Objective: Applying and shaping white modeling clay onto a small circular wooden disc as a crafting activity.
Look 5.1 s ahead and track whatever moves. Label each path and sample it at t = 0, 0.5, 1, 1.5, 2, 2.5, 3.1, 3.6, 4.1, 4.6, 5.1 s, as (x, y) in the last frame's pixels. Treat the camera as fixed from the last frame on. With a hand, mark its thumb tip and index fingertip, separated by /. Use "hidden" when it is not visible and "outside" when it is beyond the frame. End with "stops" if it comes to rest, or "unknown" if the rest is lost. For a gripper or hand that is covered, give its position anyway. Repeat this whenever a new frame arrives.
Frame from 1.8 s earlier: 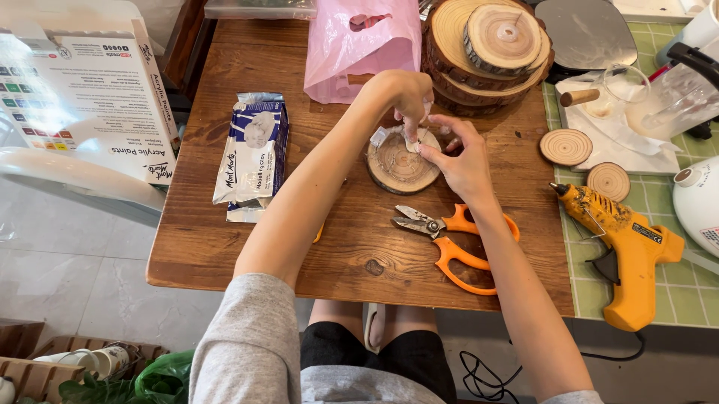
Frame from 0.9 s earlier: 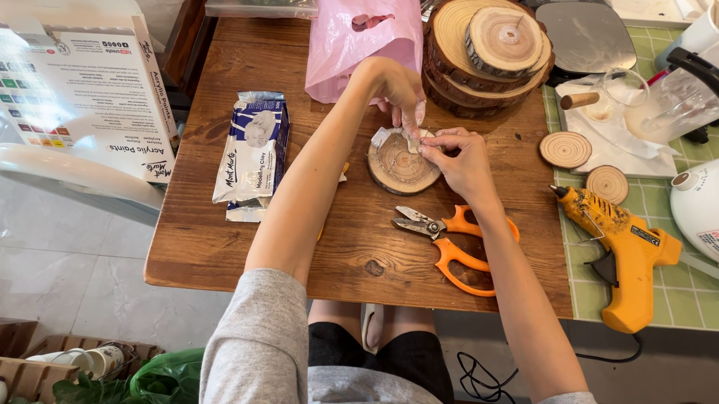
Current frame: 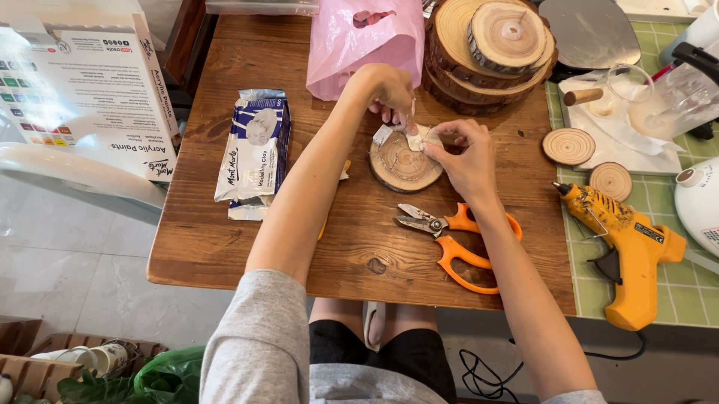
left hand: (414, 131)/(402, 116) (408, 129)/(401, 123) (417, 127)/(399, 122) (406, 124)/(396, 118) (399, 126)/(394, 122) (415, 129)/(393, 118) (400, 121)/(396, 114) (427, 91)/(421, 106) (423, 83)/(418, 105) (395, 64)/(416, 91) (428, 90)/(425, 94)
right hand: (423, 148)/(434, 130) (421, 154)/(421, 134) (421, 156)/(422, 138) (422, 156)/(423, 138) (424, 153)/(427, 138) (426, 153)/(430, 140) (428, 153)/(428, 144) (438, 168)/(426, 148) (442, 174)/(436, 153) (449, 146)/(430, 130) (439, 134)/(431, 125)

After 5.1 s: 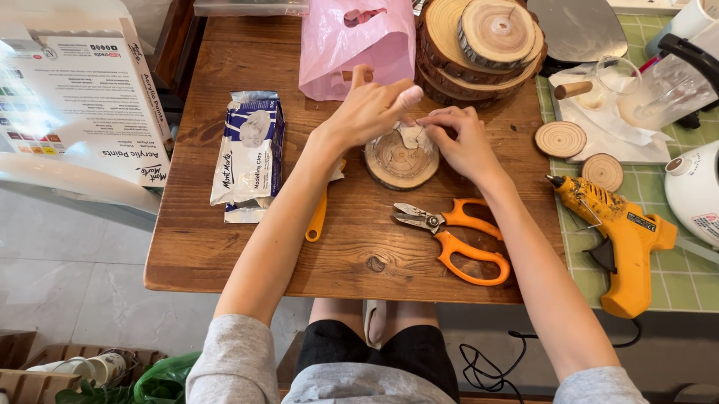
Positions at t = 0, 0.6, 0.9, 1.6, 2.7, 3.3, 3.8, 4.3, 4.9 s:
left hand: (417, 88)/(415, 92) (403, 64)/(404, 78) (408, 73)/(403, 86) (389, 66)/(396, 81) (398, 76)/(406, 91) (396, 75)/(409, 85) (384, 61)/(408, 73) (403, 80)/(415, 83) (417, 91)/(412, 89)
right hand: (429, 131)/(421, 122) (410, 128)/(420, 121) (414, 124)/(420, 119) (415, 122)/(417, 115) (425, 124)/(425, 120) (418, 125)/(425, 125) (422, 123)/(428, 120) (429, 121)/(426, 121) (432, 107)/(429, 104)

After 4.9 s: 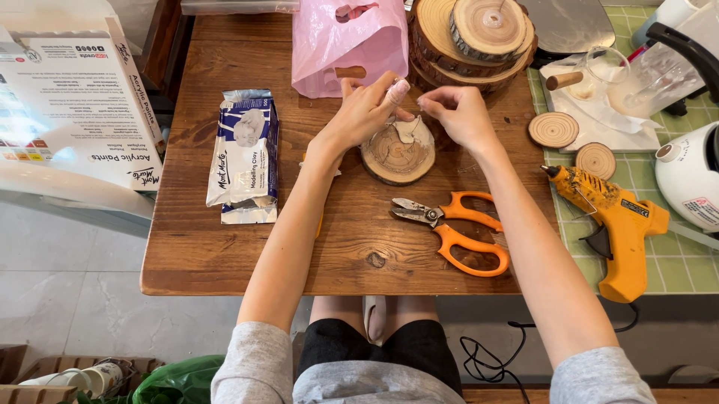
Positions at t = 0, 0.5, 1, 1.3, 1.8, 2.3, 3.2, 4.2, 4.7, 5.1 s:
left hand: (408, 87)/(402, 85) (379, 57)/(396, 74) (386, 62)/(385, 65) (385, 62)/(390, 74) (393, 73)/(399, 93) (417, 87)/(405, 91) (387, 62)/(399, 82) (379, 60)/(389, 68) (373, 57)/(387, 69) (375, 60)/(382, 71)
right hand: (422, 103)/(419, 100) (421, 117)/(417, 115) (411, 120)/(412, 114) (418, 120)/(414, 117) (428, 116)/(418, 115) (426, 112)/(419, 113) (440, 104)/(429, 100) (456, 92)/(454, 73) (453, 96)/(449, 76) (443, 97)/(440, 78)

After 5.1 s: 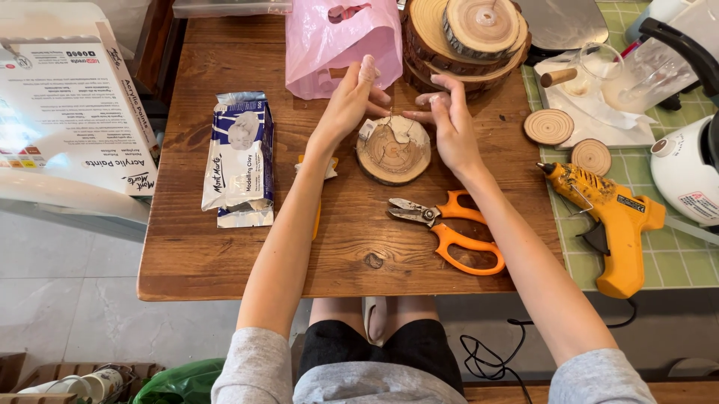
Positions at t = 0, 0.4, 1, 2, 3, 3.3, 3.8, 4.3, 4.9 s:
left hand: (368, 60)/(376, 71) (364, 56)/(369, 63) (360, 68)/(366, 68) (369, 68)/(375, 71) (349, 62)/(357, 71) (357, 66)/(367, 72) (363, 68)/(365, 74) (366, 65)/(372, 67) (316, 162)/(319, 157)
right hand: (436, 95)/(433, 77) (432, 86)/(424, 71) (434, 88)/(428, 72) (432, 90)/(426, 74) (436, 90)/(428, 76) (442, 86)/(430, 76) (452, 101)/(441, 94) (458, 127)/(453, 113) (338, 240)/(342, 226)

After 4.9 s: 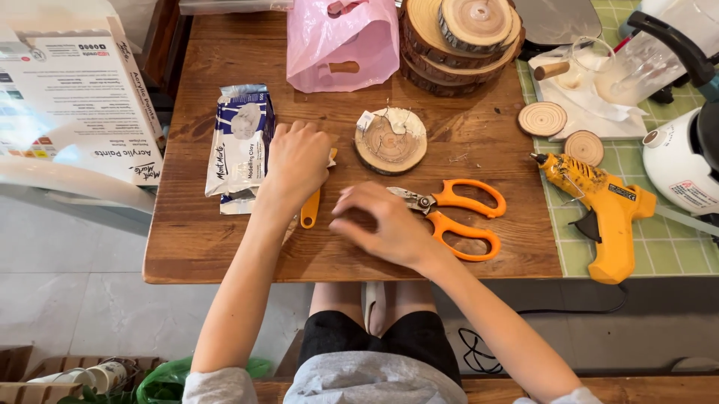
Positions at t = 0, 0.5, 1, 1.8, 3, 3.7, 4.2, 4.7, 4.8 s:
lump of white modeling clay: (328, 160) (313, 142) (373, 176) (440, 187) (461, 120) (462, 131) (465, 128) stops
small piece of white clay: hidden hidden hidden (282, 120) (429, 106) (424, 125) stops
left hand: (316, 155)/(319, 150) (322, 140)/(314, 137) (377, 178)/(377, 171) (287, 120)/(294, 118) (429, 98)/(432, 87) (425, 119)/(420, 118) (436, 118)/(427, 93) (426, 129)/(418, 124) (428, 129)/(418, 124)
right hand: (335, 228)/(339, 215) (318, 220)/(318, 213) (375, 187)/(370, 161) (442, 194)/(432, 175) (437, 112)/(430, 105) (437, 129)/(430, 128) (438, 124)/(431, 123) (437, 120)/(433, 120) (442, 120)/(440, 112)

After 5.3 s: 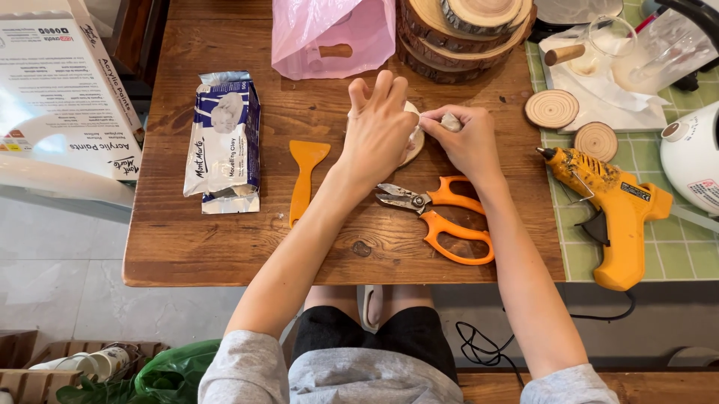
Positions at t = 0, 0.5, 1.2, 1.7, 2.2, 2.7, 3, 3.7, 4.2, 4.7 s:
lump of white modeling clay: (451, 121) (447, 128) (450, 132) (448, 127) (450, 124) (453, 128) (462, 127) (444, 155) (443, 160) (447, 163)
right hand: (423, 121)/(425, 114) (421, 125)/(422, 115) (424, 132)/(421, 118) (418, 131)/(418, 115) (418, 126)/(419, 116) (431, 130)/(420, 115) (437, 127)/(426, 108) (438, 154)/(424, 126) (436, 160)/(421, 138) (437, 162)/(422, 139)

